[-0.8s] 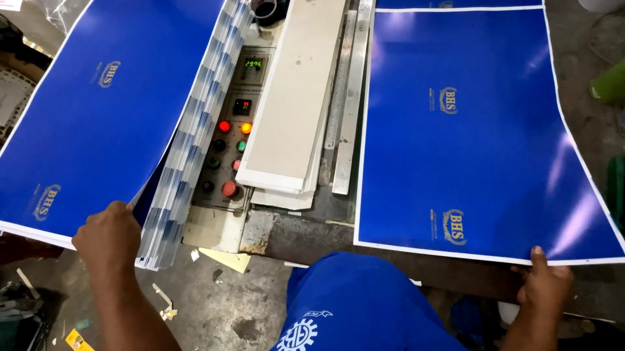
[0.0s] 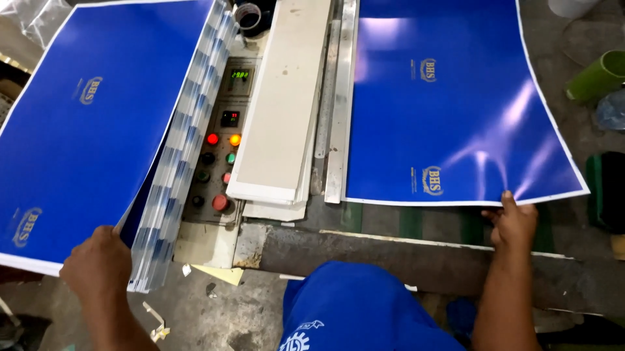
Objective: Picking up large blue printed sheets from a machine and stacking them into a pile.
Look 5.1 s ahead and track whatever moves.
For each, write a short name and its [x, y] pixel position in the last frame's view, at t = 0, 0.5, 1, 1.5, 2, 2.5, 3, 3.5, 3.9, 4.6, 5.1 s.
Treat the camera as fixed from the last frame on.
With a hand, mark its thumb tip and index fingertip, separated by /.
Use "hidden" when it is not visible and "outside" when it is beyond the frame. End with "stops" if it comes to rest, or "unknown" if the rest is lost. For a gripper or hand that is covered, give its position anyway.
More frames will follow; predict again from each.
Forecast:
large blue printed sheet: [449, 93] [444, 64] [442, 33] [426, 22] [426, 22] [426, 22] [426, 22] [426, 22] [426, 22] hidden hidden
large blue printed sheet: [98, 127] [99, 120] [101, 112] [226, 146] [343, 134] [446, 142] [462, 142] [470, 112] [445, 51] [428, 4] [428, 4]
large blue printed sheet: hidden hidden [73, 197] [73, 197] [73, 197] [73, 197] [73, 197] [102, 141] [103, 147] [225, 161] [321, 162]
right hand: [507, 192]/[507, 190] [506, 150]/[505, 147] [496, 123]/[491, 124] [352, 236]/[346, 209] [447, 217]/[449, 215] [577, 223]/[569, 218] [552, 261]/[559, 251] [530, 219]/[536, 213] [497, 140]/[500, 135] [348, 249]/[346, 224] [405, 234]/[412, 219]

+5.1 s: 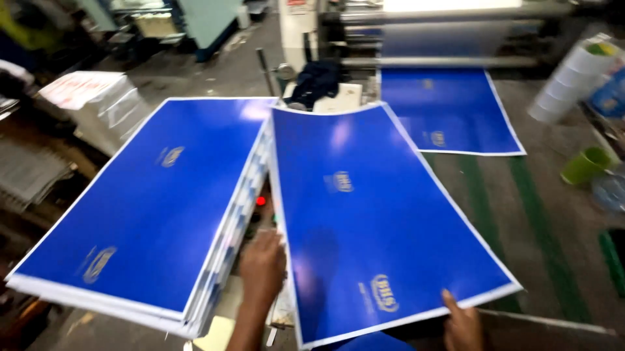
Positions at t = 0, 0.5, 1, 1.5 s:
large blue printed sheet: [366, 219] [462, 211] [481, 237] [459, 173]
large blue printed sheet: [166, 200] [166, 200] [204, 200] [269, 208]
left hand: [285, 252]/[280, 237] [202, 292]/[180, 298] [251, 265]/[245, 270] [335, 269]/[329, 266]
right hand: [443, 296]/[447, 283] [565, 309]/[560, 294] outside/[583, 349] [505, 239]/[501, 236]

